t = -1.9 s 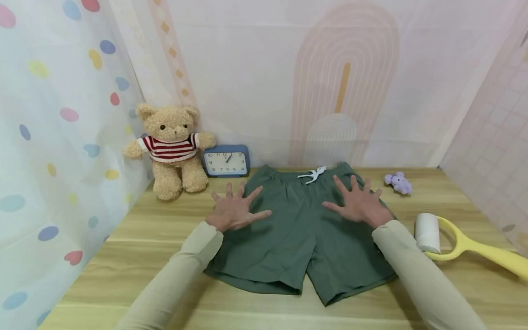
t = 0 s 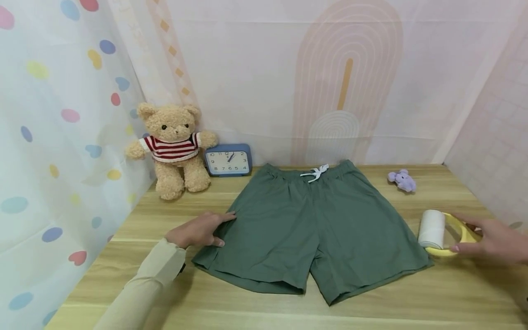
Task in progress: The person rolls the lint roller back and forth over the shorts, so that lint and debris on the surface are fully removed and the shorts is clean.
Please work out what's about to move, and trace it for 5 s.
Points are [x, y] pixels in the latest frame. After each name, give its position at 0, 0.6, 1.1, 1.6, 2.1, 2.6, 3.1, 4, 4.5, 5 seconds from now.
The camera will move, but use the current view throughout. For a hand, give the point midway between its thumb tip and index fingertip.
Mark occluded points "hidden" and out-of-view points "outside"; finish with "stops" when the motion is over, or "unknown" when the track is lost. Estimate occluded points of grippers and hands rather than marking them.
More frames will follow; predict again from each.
yellow-handled lint roller: [460, 236] [390, 199] [334, 185] [287, 181] [284, 183] [302, 183] [330, 183] [384, 182] [384, 174] [315, 182]
right hand: [434, 226] [366, 193] [313, 183] [269, 185] [265, 182] [281, 182] [309, 178] [359, 178] [354, 170] [291, 176]

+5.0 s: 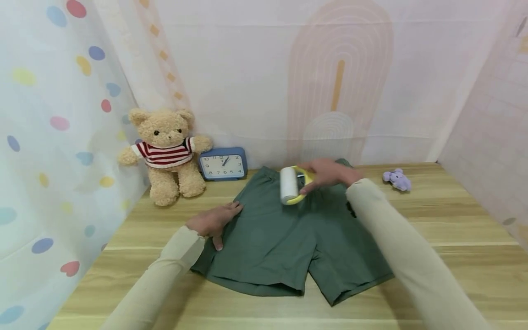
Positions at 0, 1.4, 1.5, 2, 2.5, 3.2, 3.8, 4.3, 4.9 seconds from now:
yellow-handled lint roller: [309, 183] [309, 194] [315, 194] [353, 193] [388, 194] [398, 193] [402, 194] [402, 184] [305, 198]
right hand: [287, 178] [287, 191] [293, 190] [330, 189] [363, 190] [375, 189] [379, 189] [376, 180] [283, 192]

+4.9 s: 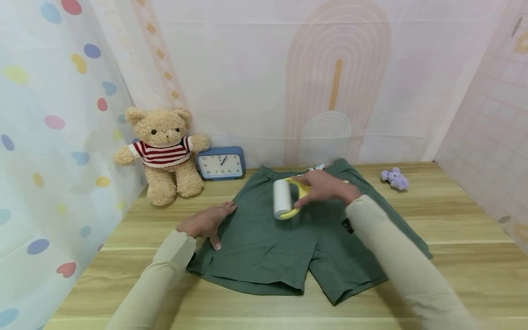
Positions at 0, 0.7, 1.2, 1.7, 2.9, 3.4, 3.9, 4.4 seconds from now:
yellow-handled lint roller: [304, 197] [261, 210] [273, 210] [297, 208] [366, 205] [394, 205] [407, 206] [376, 190]
right hand: [282, 191] [239, 204] [252, 205] [276, 204] [340, 200] [370, 202] [382, 202] [349, 188]

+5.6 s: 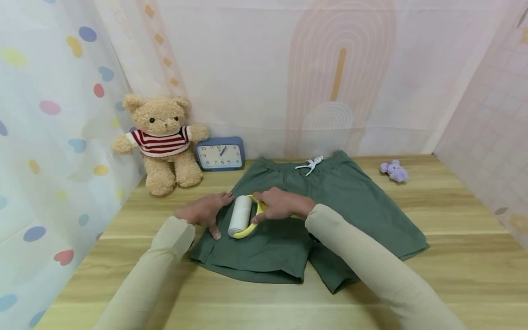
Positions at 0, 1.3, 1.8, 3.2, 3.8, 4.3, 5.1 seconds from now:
yellow-handled lint roller: [260, 214] [332, 212] [352, 209] [414, 202] [374, 191] [269, 231] [251, 242]
right hand: [240, 209] [309, 205] [327, 203] [384, 196] [346, 186] [247, 221] [230, 233]

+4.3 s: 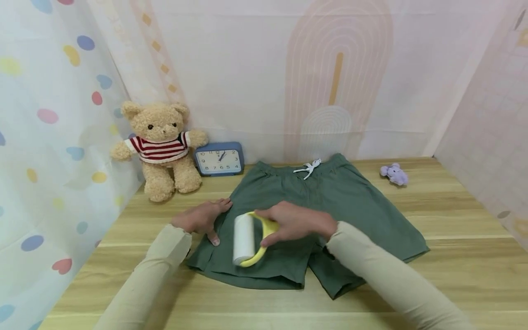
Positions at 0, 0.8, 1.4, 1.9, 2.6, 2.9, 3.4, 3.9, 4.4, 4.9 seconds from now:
yellow-handled lint roller: [268, 237] [251, 248] [265, 245] [286, 243] [320, 238] [343, 233] [371, 234] [406, 229] [443, 228] [454, 228]
right hand: [246, 226] [229, 239] [242, 237] [263, 235] [296, 231] [318, 228] [345, 228] [380, 223] [414, 221] [425, 219]

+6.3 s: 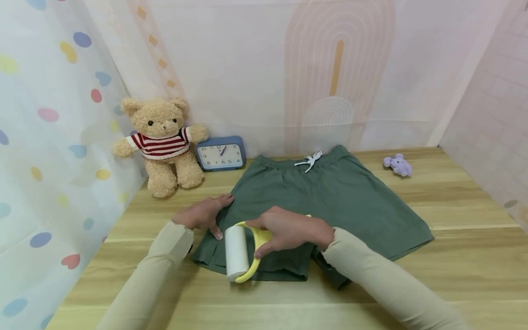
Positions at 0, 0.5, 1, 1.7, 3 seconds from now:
yellow-handled lint roller: [261, 248] [252, 258] [267, 255] [299, 248] [366, 241]
right hand: [238, 239] [229, 249] [243, 247] [275, 242] [339, 236]

